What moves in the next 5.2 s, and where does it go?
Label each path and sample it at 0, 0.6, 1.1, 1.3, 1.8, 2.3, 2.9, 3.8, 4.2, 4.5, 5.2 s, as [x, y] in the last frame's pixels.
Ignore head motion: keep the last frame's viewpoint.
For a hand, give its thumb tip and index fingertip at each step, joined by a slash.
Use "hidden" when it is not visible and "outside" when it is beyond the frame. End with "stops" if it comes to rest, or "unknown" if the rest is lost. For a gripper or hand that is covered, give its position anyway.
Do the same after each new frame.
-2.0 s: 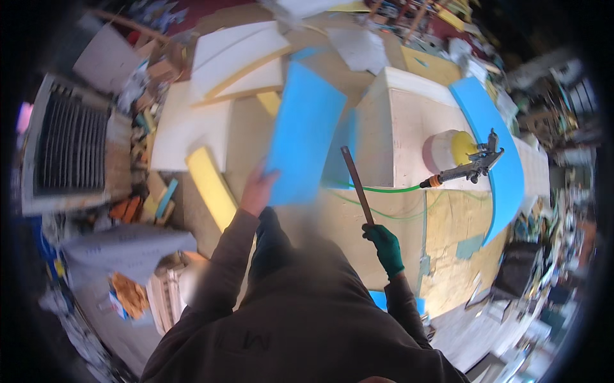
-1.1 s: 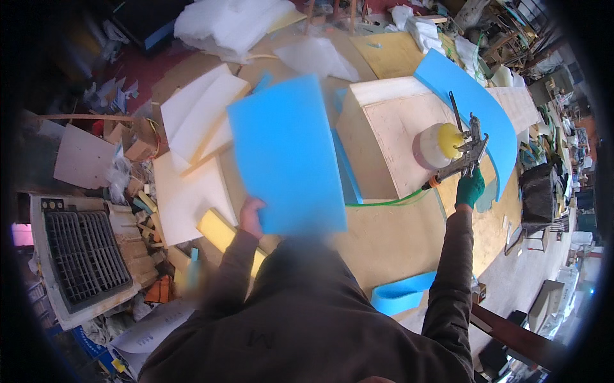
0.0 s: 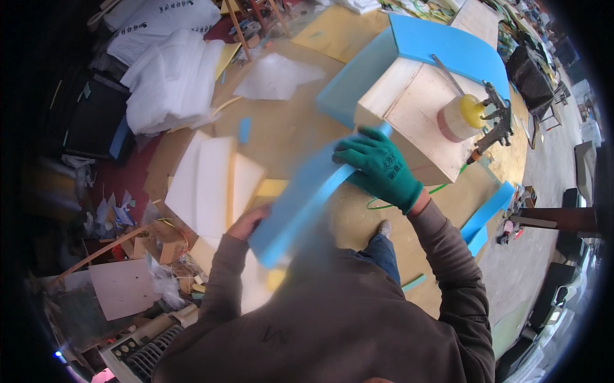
rectangular blue foam panel: [312, 196] [350, 178] [378, 161] [380, 157] [381, 156] [382, 154] [381, 155] [388, 160] [386, 161] [390, 160] [390, 156]
left hand: [267, 207]/[279, 203] [315, 152]/[311, 128] [352, 132]/[348, 119] [353, 128]/[349, 116] [354, 126]/[348, 115] [352, 125]/[344, 113] [348, 120]/[338, 108] [337, 118]/[334, 118] [336, 121]/[334, 118] [350, 114]/[340, 119] [400, 181]/[399, 178]
right hand: [350, 173]/[341, 156] [377, 197]/[380, 181] [413, 198]/[416, 182] [415, 194]/[418, 177] [415, 188]/[417, 173] [415, 184]/[418, 166] [418, 183]/[425, 168] [439, 191]/[457, 177] stops

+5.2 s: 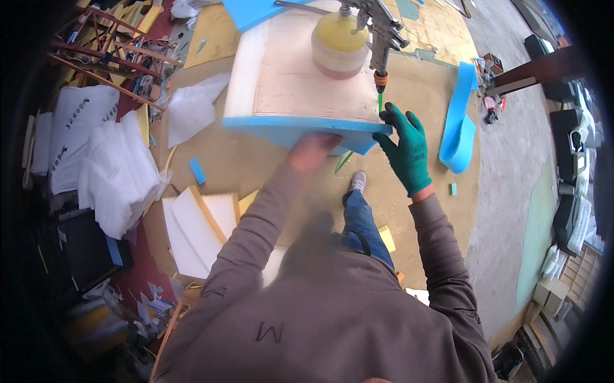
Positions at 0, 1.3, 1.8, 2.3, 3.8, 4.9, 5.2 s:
long metal saw blade: [309, 9] [309, 9] [309, 9] [309, 9] [309, 9] [330, 25] [318, 19]
green air hose: [339, 169] [369, 145] [374, 155] [363, 167] stops
left hand: [337, 145]/[336, 140] [363, 153]/[360, 148] [369, 147]/[364, 143] [327, 127]/[324, 130] [276, 130]/[265, 117] [359, 151]/[355, 150] [362, 142]/[353, 147]
right hand: [381, 135]/[390, 107] [373, 143]/[375, 145] [362, 151]/[370, 151] [387, 155]/[388, 150] [292, 111]/[280, 83] [376, 47]/[375, 34] [373, 39]/[374, 37]

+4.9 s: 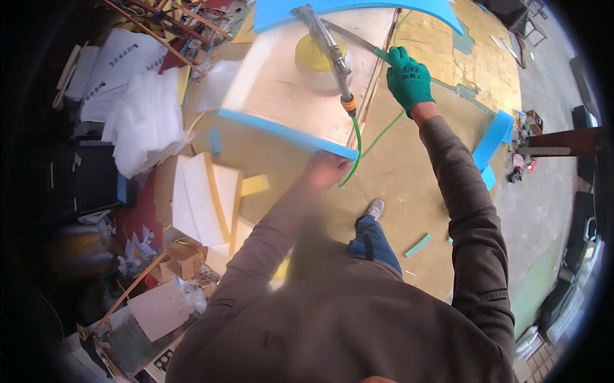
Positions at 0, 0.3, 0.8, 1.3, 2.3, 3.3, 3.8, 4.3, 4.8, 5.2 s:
long metal saw blade: [355, 38] [345, 30] [436, 129] [413, 150] [409, 166] [336, 169] [323, 162] [337, 169] [333, 159] [338, 150]
glue spray gun with yellow-lidded cup: [324, 57] [324, 57] [324, 57] [324, 57] [350, 53] [356, 58] stops
left hand: [346, 168]/[344, 166] [351, 160]/[343, 162] [349, 174]/[345, 168] [315, 76]/[350, 57] [316, 27]/[328, 4] [366, 164]/[365, 158] [346, 157]/[345, 142] [343, 150]/[340, 138] [342, 151]/[340, 139] [344, 145]/[343, 137]
right hand: [391, 69]/[393, 56] [388, 60]/[391, 59] [410, 173]/[399, 165] [393, 202]/[383, 197] [392, 211]/[381, 207] [323, 203]/[317, 196] [312, 194]/[304, 191] [327, 198]/[320, 184] [335, 181]/[324, 171] [340, 167]/[331, 158]

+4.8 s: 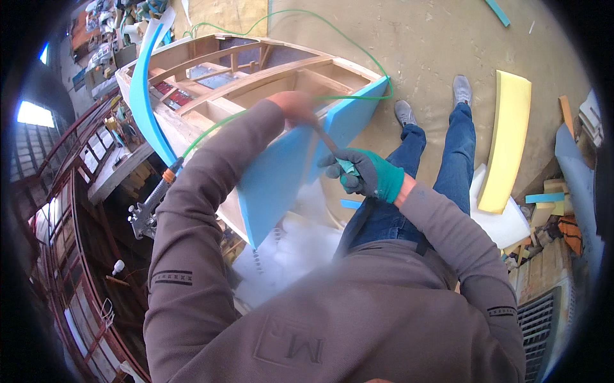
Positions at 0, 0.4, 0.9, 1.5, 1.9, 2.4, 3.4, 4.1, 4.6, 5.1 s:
long metal saw blade: [324, 137] [316, 129] [325, 160] [313, 147] [312, 162] [302, 157] [290, 158] [284, 180] [278, 193] [262, 189]
thin blue foam offcut: hidden hidden hidden hidden [318, 111] [324, 108] [319, 111] [306, 106] [326, 111] [329, 98]
left hand: [313, 126]/[304, 124] [311, 120]/[306, 118] [311, 115]/[306, 117] [302, 128]/[294, 129] [306, 121]/[301, 121] [309, 118]/[303, 122] [288, 129]/[286, 131] [282, 143]/[275, 136] [277, 136]/[282, 133] [285, 124]/[294, 118]
right hand: [336, 151]/[322, 163] [320, 140]/[310, 151] [347, 203]/[332, 206] [321, 167]/[309, 177] [329, 193]/[316, 202] [306, 176]/[295, 183] [291, 174]/[279, 181] [302, 207]/[290, 215] [306, 222]/[290, 226] [281, 211]/[268, 212]

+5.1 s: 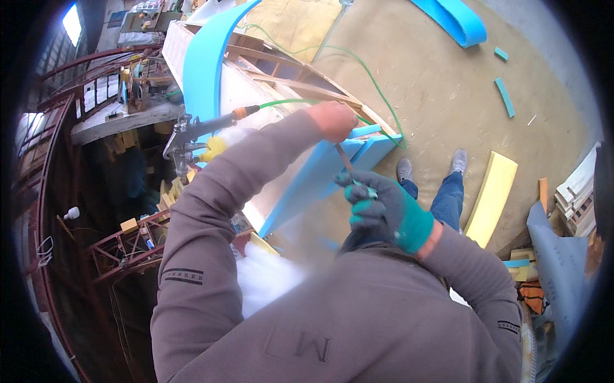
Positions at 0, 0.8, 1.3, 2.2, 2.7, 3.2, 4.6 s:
long metal saw blade: [343, 158] [334, 153] [349, 166] [509, 108] [514, 97] [507, 65] [459, 11]
long blue foam strip: [454, 19] [454, 19] [454, 19] [454, 19] [454, 19] [454, 19] outside
thin blue foam offcut: [363, 131] [360, 118] [408, 67] [468, 130] stops
left hand: [340, 131]/[346, 131] [328, 135]/[328, 133] [365, 77]/[361, 78] [361, 141]/[344, 127] [377, 154]/[368, 138] [367, 163]/[365, 152] [322, 212]/[324, 226]
right hand: [356, 181]/[337, 182] [346, 166]/[328, 171] [397, 213]/[371, 237] [505, 148]/[496, 149] [494, 123]/[495, 123] [499, 95]/[496, 96] [477, 27]/[473, 29]

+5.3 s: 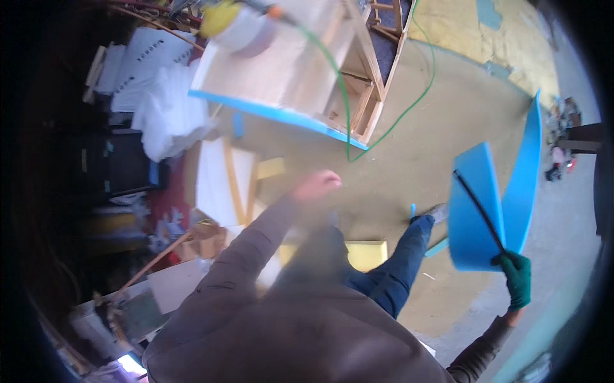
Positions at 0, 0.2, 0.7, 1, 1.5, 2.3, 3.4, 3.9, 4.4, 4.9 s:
long metal saw blade: [479, 209] [377, 274] [294, 288] [349, 284] [341, 204] [317, 214] [240, 79] [234, 74] stops
long blue foam strip: [487, 225] [412, 284] [334, 297] [362, 281] [353, 204] [292, 210] [255, 232] [287, 243] [394, 194] [406, 312]
left hand: [334, 183]/[332, 180] [353, 200]/[358, 193] [337, 203]/[345, 203] [327, 205]/[333, 202] [274, 156]/[276, 148] [237, 171]/[242, 162] [216, 207]/[218, 197] [230, 256]/[248, 242] [234, 233]/[253, 199] [300, 265]/[310, 248]
right hand: [504, 259]/[498, 260] [428, 330]/[421, 329] [352, 334]/[347, 333] [409, 325]/[404, 325] [400, 236]/[392, 235] [356, 260]/[355, 252] [300, 110]/[300, 93] [315, 251]/[327, 226] [323, 298]/[343, 272] unknown

